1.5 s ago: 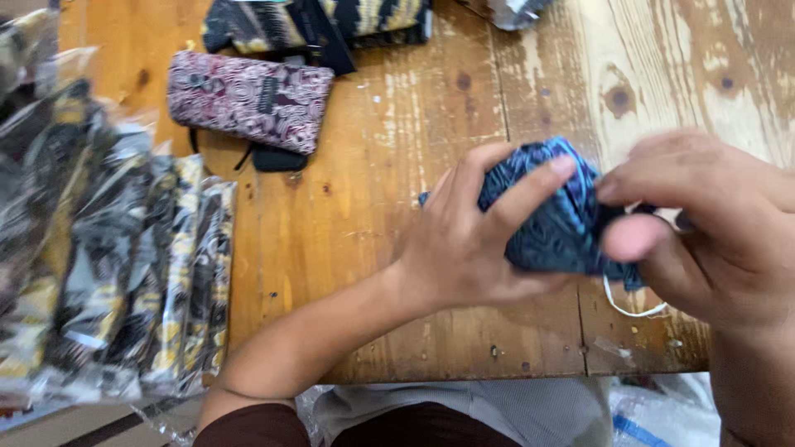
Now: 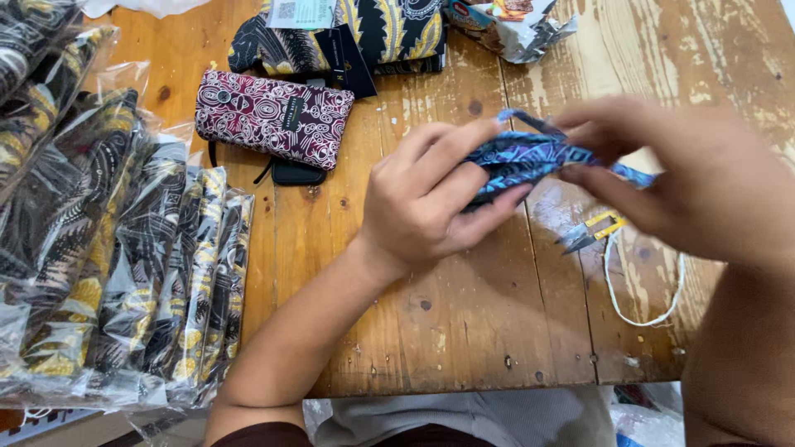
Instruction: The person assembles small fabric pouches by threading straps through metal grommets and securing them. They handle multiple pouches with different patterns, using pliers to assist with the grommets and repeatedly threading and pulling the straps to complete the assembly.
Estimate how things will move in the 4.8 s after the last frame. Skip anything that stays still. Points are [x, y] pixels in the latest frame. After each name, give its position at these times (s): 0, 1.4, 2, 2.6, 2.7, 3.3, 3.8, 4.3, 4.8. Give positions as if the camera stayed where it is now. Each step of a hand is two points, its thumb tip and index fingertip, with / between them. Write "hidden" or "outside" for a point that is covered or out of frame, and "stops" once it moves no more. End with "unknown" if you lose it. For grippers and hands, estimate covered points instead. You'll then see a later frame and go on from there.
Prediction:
blue patterned fabric pouch: [522, 168] [500, 155] [499, 163] [505, 164] [504, 165] [504, 173] [510, 180] [504, 184] [495, 178]
left hand: [519, 185]/[480, 177] [499, 183]/[485, 156] [508, 197]/[491, 169] [512, 200]/[499, 154] [507, 203]/[498, 167] [509, 209]/[482, 147] [503, 219]/[475, 199] [504, 216]/[492, 178] [503, 213]/[468, 180]
right hand: [582, 179]/[571, 126] [571, 157]/[572, 130] [510, 194]/[515, 144] [491, 220]/[512, 160] [497, 222]/[510, 164] [500, 241]/[522, 179] [544, 190]/[552, 161] [518, 226]/[525, 180] [522, 193]/[514, 177]

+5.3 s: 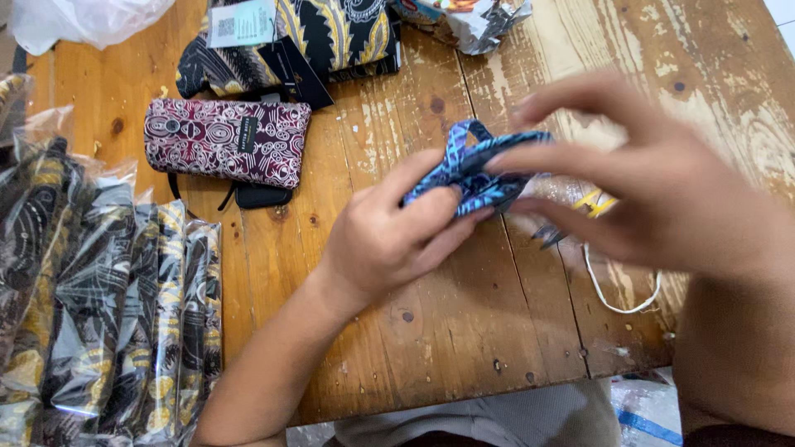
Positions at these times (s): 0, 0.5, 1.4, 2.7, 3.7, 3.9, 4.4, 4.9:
blue patterned fabric pouch: [475, 176] [463, 189] [488, 191] [492, 204] [490, 200] [463, 220] [428, 161] [444, 182]
left hand: [480, 216]/[458, 201] [477, 225]/[462, 178] [480, 230]/[452, 210] [483, 234]/[487, 179] [495, 261]/[484, 157] [451, 323]/[503, 207] [457, 192]/[410, 103] [481, 208]/[446, 130]
right hand: [535, 208]/[523, 167] [484, 227]/[487, 177] [464, 205]/[468, 151] [485, 250]/[510, 197] [500, 233]/[511, 197] [468, 260]/[472, 224] [489, 229]/[478, 179] [465, 268]/[472, 227]

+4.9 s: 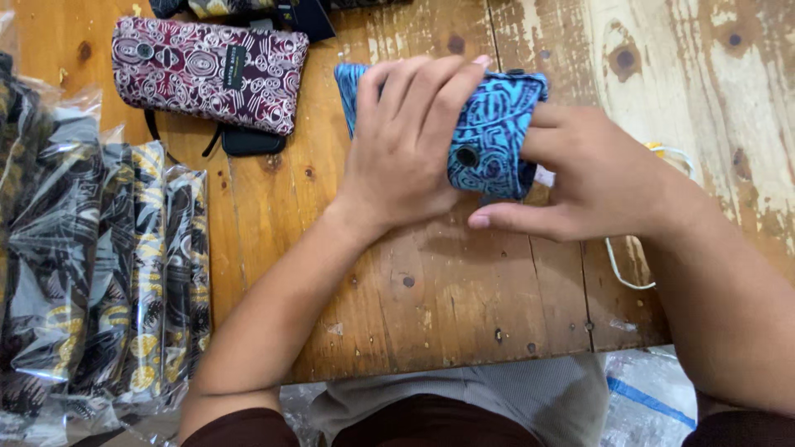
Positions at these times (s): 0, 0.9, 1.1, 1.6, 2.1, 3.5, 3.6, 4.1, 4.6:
blue patterned fabric pouch: [462, 130] [448, 124] [442, 123] [440, 138] [479, 159] [508, 227] [495, 182] [503, 197] [494, 174]
left hand: [500, 163]/[472, 65] [498, 166]/[434, 66] [494, 162]/[434, 62] [487, 177]/[452, 74] [495, 214]/[449, 60] [492, 180]/[476, 145] [465, 148]/[445, 130] [485, 191]/[494, 176] [465, 172]/[470, 163]
right hand: [479, 229]/[489, 184] [547, 117]/[556, 77] [535, 139]/[528, 111] [512, 167]/[499, 130] [540, 111]/[535, 97] [498, 147]/[498, 107] [503, 144]/[498, 121] [488, 149]/[479, 127] [504, 165]/[488, 140]

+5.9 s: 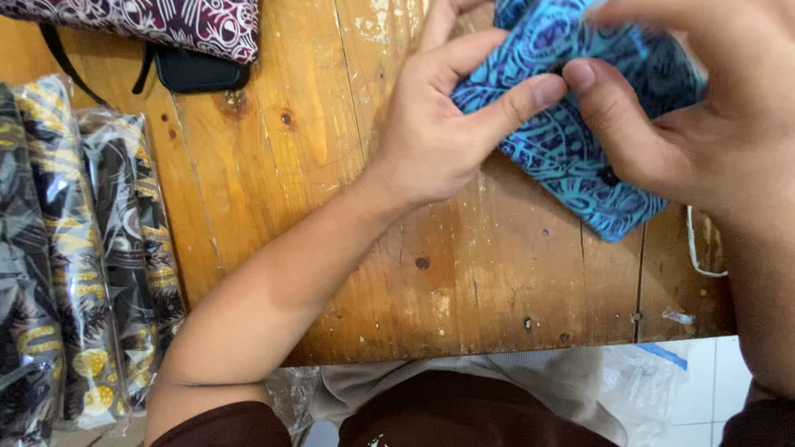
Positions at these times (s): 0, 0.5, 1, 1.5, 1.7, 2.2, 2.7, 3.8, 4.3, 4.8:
blue patterned fabric pouch: [578, 130] [624, 245] [614, 177] [566, 65] [564, 49] [598, 34] [591, 39] [627, 34] [621, 15] outside
left hand: [554, 94]/[546, 71] [598, 211]/[609, 168] [580, 139]/[578, 118] [537, 63]/[539, 49] [525, 59]/[533, 41] [509, 55]/[522, 47] [539, 89]/[533, 67] [506, 83]/[517, 36] [504, 47]/[484, 39] [519, 43]/[538, 2]
right hand: [596, 72]/[614, 11] [581, 86]/outside [589, 94]/[602, 33] [605, 66]/[596, 45] [606, 64]/[586, 59] [577, 78]/[556, 64] [601, 70]/[614, 33] [546, 68]/[534, 62] [544, 38]/[545, 40] [559, 28]/[565, 15]

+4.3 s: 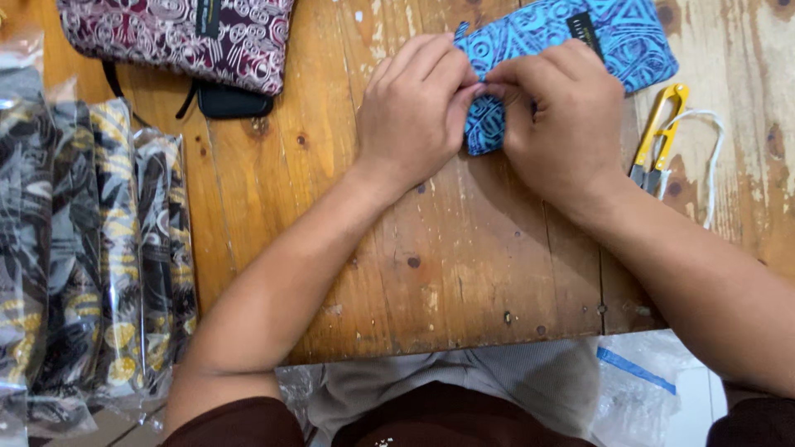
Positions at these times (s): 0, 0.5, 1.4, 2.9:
blue patterned fabric pouch: [559, 68] [559, 58] [533, 65] [520, 86]
left hand: [476, 90]/[460, 84] [488, 87]/[499, 59] [478, 96]/[480, 90] [514, 143]/[508, 53]
right hand: [505, 84]/[505, 85] [516, 77]/[519, 67] [501, 105]/[517, 101] [537, 70]/[560, 56]

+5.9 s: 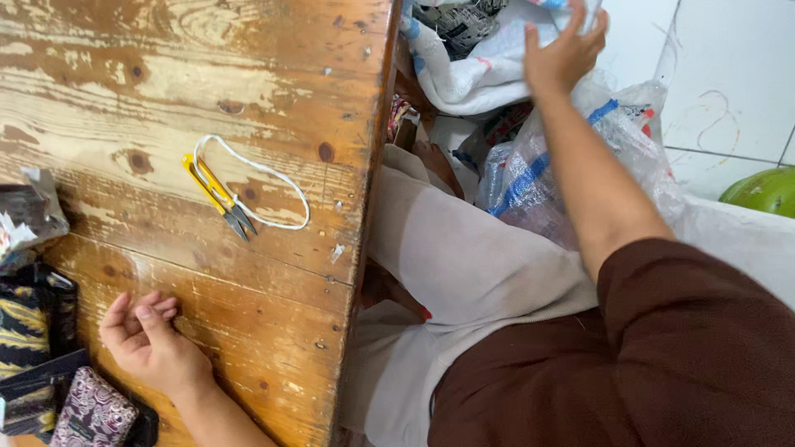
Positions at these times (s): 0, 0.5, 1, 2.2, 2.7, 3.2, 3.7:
black and white patterned fabric pouch: hidden hidden hidden hidden [576, 174] [494, 165] [459, 302]
clear plastic bag with blue stripe: [578, 168] [578, 168] [595, 189] [566, 207] [582, 198] [610, 191] [601, 148]
white woven sack: [484, 56] [487, 80] [489, 100] [489, 100] [489, 100] hidden hidden
left hand: [142, 307]/[131, 301] [148, 308]/[140, 303] [138, 327]/[119, 325] [531, 224]/[534, 176] [522, 188]/[510, 150] [471, 165]/[440, 137] [405, 333]/[393, 312]

